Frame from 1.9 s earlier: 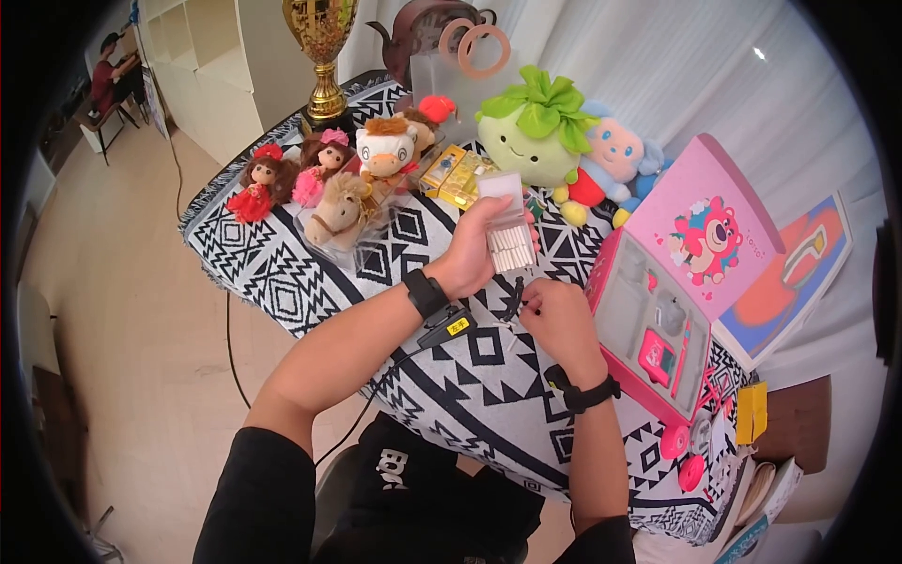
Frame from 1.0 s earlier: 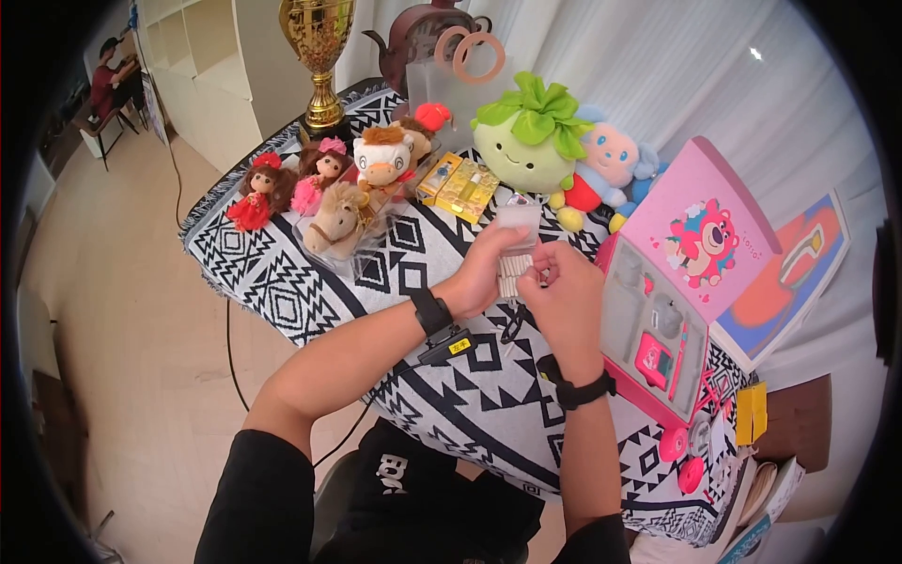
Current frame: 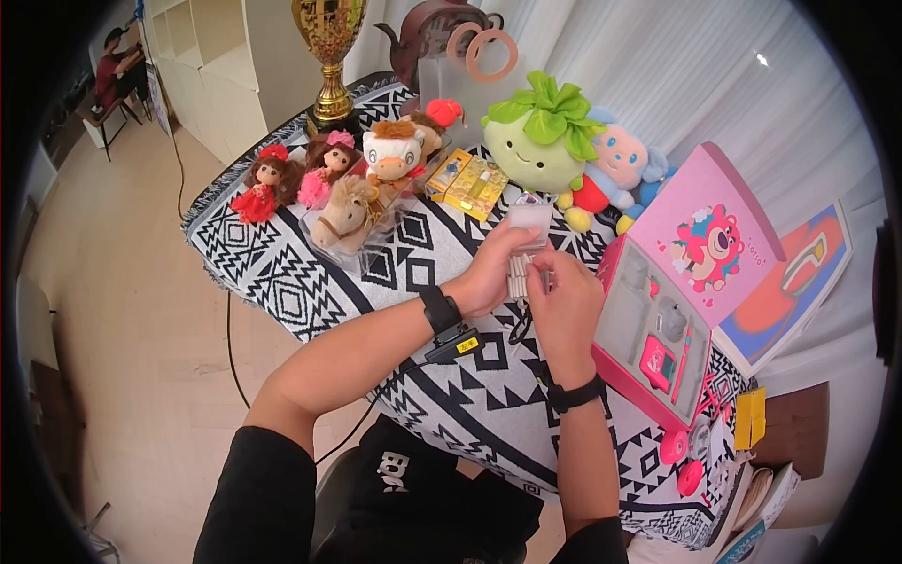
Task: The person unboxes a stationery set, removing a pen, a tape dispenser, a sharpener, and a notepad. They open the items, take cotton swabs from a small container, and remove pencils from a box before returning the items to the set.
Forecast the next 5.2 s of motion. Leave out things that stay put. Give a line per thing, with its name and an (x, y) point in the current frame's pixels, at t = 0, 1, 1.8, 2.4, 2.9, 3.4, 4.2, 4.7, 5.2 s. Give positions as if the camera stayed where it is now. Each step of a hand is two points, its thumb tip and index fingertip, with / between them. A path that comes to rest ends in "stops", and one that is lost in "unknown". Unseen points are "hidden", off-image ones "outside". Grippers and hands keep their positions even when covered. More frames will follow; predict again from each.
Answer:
small clear plastic case of white sticks with pink label: (520, 265) (525, 260) (511, 237) (515, 243) (521, 266) (522, 267) (527, 264) (519, 250) (514, 243)
left hand: (528, 225)/(549, 220) (524, 216)/(543, 212) (507, 194)/(526, 190) (511, 201)/(530, 198) (536, 230)/(548, 216) (533, 228)/(548, 218) (533, 226)/(543, 218) (517, 205)/(534, 205) (510, 197)/(529, 193)
right hand: (535, 271)/(540, 265) (554, 273)/(559, 268) (525, 326)/(523, 318) (538, 326)/(544, 315) (536, 271)/(544, 263) (541, 273)/(545, 267) (562, 291)/(567, 288) (525, 349)/(525, 347) (513, 333)/(509, 324)

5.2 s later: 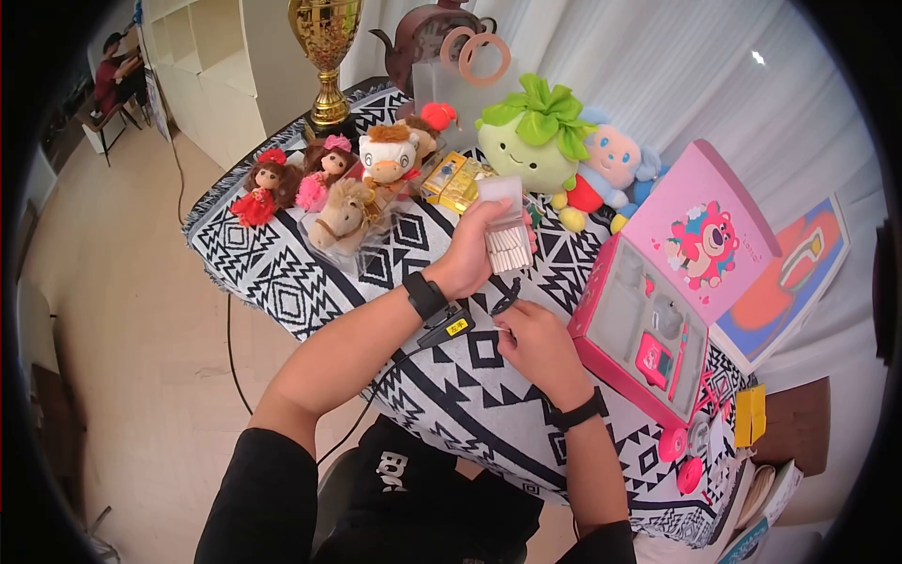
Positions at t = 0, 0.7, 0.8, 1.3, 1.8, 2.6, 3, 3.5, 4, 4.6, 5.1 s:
small clear plastic case of white sticks with pink label: (507, 243) (518, 268) (518, 268) (522, 269) (524, 279) (529, 289) (527, 291) (539, 297) (552, 286) (552, 276) (545, 258)
black elastic band: (505, 299) (505, 299) (505, 299) (505, 299) (505, 299) (505, 299) (505, 299) (505, 299) (505, 299) (610, 321) (646, 319)
left hand: (502, 197)/(522, 194) (532, 233)/(544, 220) (529, 231)/(545, 224) (531, 232)/(542, 224) (533, 233)/(552, 238) (529, 223)/(562, 261) (537, 250)/(557, 267) (530, 300)/(565, 255) (556, 304)/(558, 275) (555, 283)/(561, 260) (547, 267)/(553, 240)
right hand: (507, 332)/(504, 322) (536, 268)/(540, 262) (539, 270)/(543, 262) (544, 280)/(547, 271) (543, 288)/(550, 281) (534, 329)/(550, 309) (538, 327)/(551, 312) (543, 332)/(554, 309) (563, 327)/(569, 310) (549, 333)/(564, 313) (583, 328)/(594, 315)

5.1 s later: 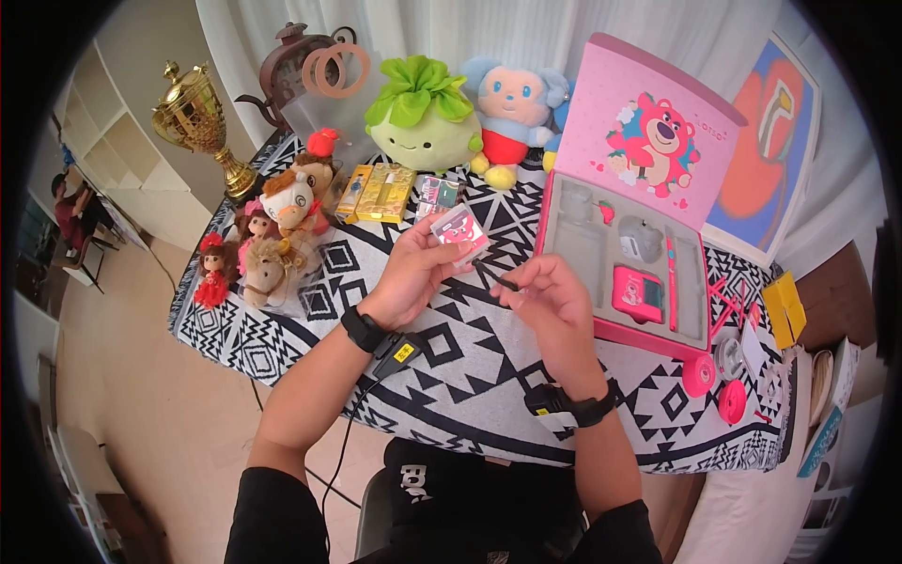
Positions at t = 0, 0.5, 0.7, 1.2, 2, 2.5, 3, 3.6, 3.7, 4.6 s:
small clear plastic case of white sticks with pink label: (459, 233) (479, 280) (480, 278) (474, 256) (491, 317) (491, 310) (495, 276) (487, 305) (491, 303) (581, 198)
black elastic band: (496, 278) (508, 299) (511, 300) (488, 300) (489, 317) (489, 311) (492, 282) (487, 304) (489, 299) (578, 199)
left hand: (462, 242)/(464, 211) (478, 282)/(493, 257) (480, 285)/(494, 257) (477, 261)/(486, 235) (486, 323)/(517, 286) (488, 318)/(520, 276) (476, 268)/(481, 249) (480, 279)/(487, 248) (481, 286)/(490, 246) (476, 255)/(491, 244)
right hand: (508, 294)/(515, 276) (514, 300)/(520, 273) (509, 303)/(515, 278) (503, 311)/(510, 282) (513, 295)/(524, 273) (517, 285)/(531, 268) (514, 285)/(517, 262) (486, 341)/(488, 266) (485, 334)/(492, 263) (573, 221)/(585, 193)

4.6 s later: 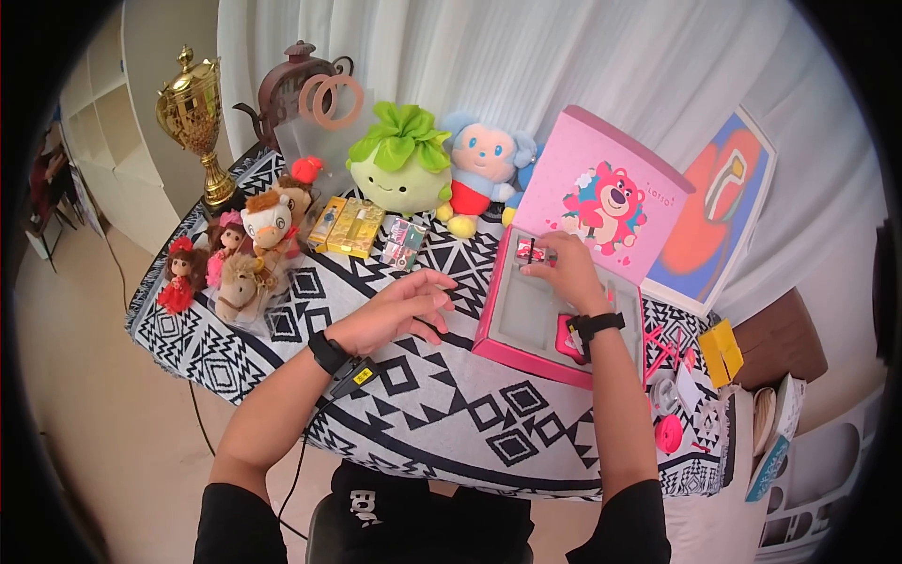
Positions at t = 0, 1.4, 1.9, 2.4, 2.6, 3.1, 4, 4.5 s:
left hand: (442, 296)/(453, 288) (450, 311)/(463, 309) (451, 318)/(465, 315) (454, 319)/(465, 316) (454, 320)/(465, 316) (451, 317)/(463, 313) (460, 321)/(469, 312) (553, 409)/(560, 403)
right hand: (526, 272)/(539, 248) (535, 276)/(545, 262) (532, 275)/(540, 271) (542, 274)/(535, 268) (551, 276)/(537, 268) (546, 280)/(524, 262) (566, 353)/(570, 345) (682, 421)/(695, 415)

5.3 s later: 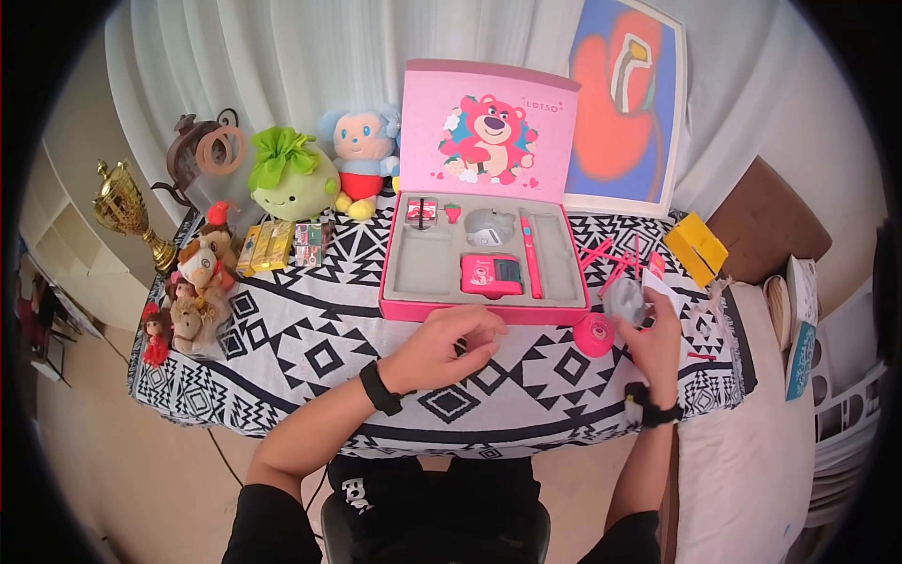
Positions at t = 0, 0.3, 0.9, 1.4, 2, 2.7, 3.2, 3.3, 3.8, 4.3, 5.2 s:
round grey plastic mechanism: (626, 302) (486, 324) (485, 331) (484, 330) (487, 336) (484, 336) (463, 321) (460, 315) (487, 335) (491, 332) (491, 360)
pink round shell with center hole: (647, 349) (647, 349) (651, 351) (535, 348) (506, 344) (503, 344) (524, 341) (501, 353) (508, 337) (519, 343) (515, 365)
left hand: (490, 348)/(498, 339) (485, 336)/(490, 284) (482, 376)/(499, 297) (483, 374)/(497, 290) (481, 375)/(498, 303) (482, 372)/(498, 303) (478, 358)/(475, 297) (475, 335)/(465, 297) (474, 331)/(491, 299) (479, 347)/(493, 299) (484, 398)/(513, 324)
right hand: (615, 322)/(644, 293) (481, 358)/(513, 297) (637, 361)/(669, 338) (524, 376)/(557, 308) (492, 378)/(521, 312) (488, 384)/(518, 313) (502, 375)/(544, 311) (486, 384)/(527, 317) (492, 369)/(529, 302) (505, 378)/(538, 308) (531, 346)/(511, 370)

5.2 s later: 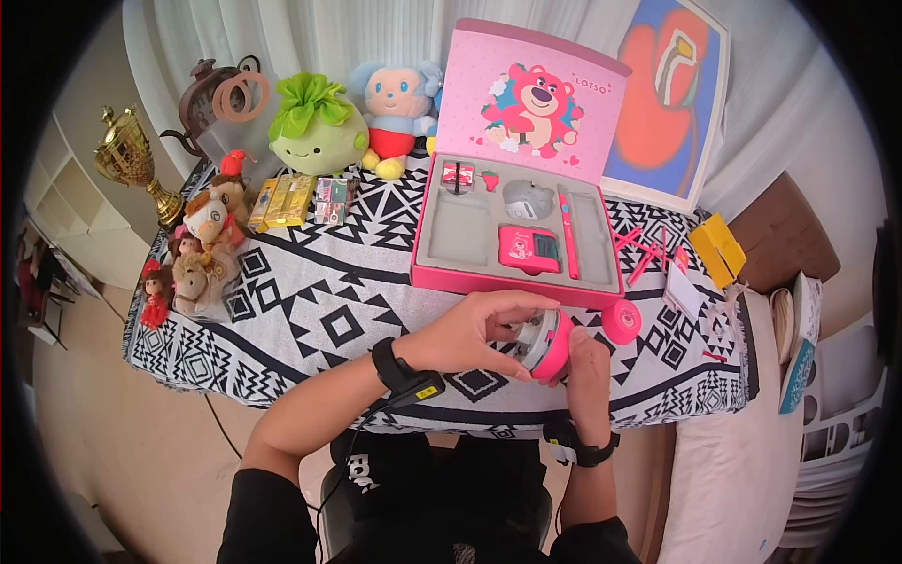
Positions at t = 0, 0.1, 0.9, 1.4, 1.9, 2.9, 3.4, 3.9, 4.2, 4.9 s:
round grey plastic mechanism: (534, 340) (537, 339) (533, 323) (532, 323) (534, 334) (530, 320) (519, 330) (523, 324) (520, 307) (536, 321)
pink round shell with center hole: (555, 347) (558, 347) (552, 330) (552, 328) (551, 340) (549, 326) (543, 334) (537, 328) (533, 324) (523, 314)
pink round dome cover with logo: (622, 321) (622, 321) (622, 321) (622, 321) (622, 321) (622, 321) (622, 321) (630, 330) (645, 325) (549, 327)
left hand: (522, 379)/(559, 304) (524, 379)/(559, 304) (524, 362)/(552, 289) (525, 362)/(550, 291) (525, 367)/(556, 298) (524, 357)/(549, 286) (519, 367)/(540, 299) (514, 318)/(534, 284) (499, 295)/(535, 270) (522, 357)/(547, 280)
right hand: (573, 328)/(546, 352) (576, 329)/(550, 354) (542, 356)/(563, 296) (554, 329)/(549, 316) (552, 336)/(554, 317) (539, 352)/(558, 306) (576, 332)/(575, 316) (625, 340)/(650, 310) (627, 347)/(658, 303) (536, 369)/(562, 292)

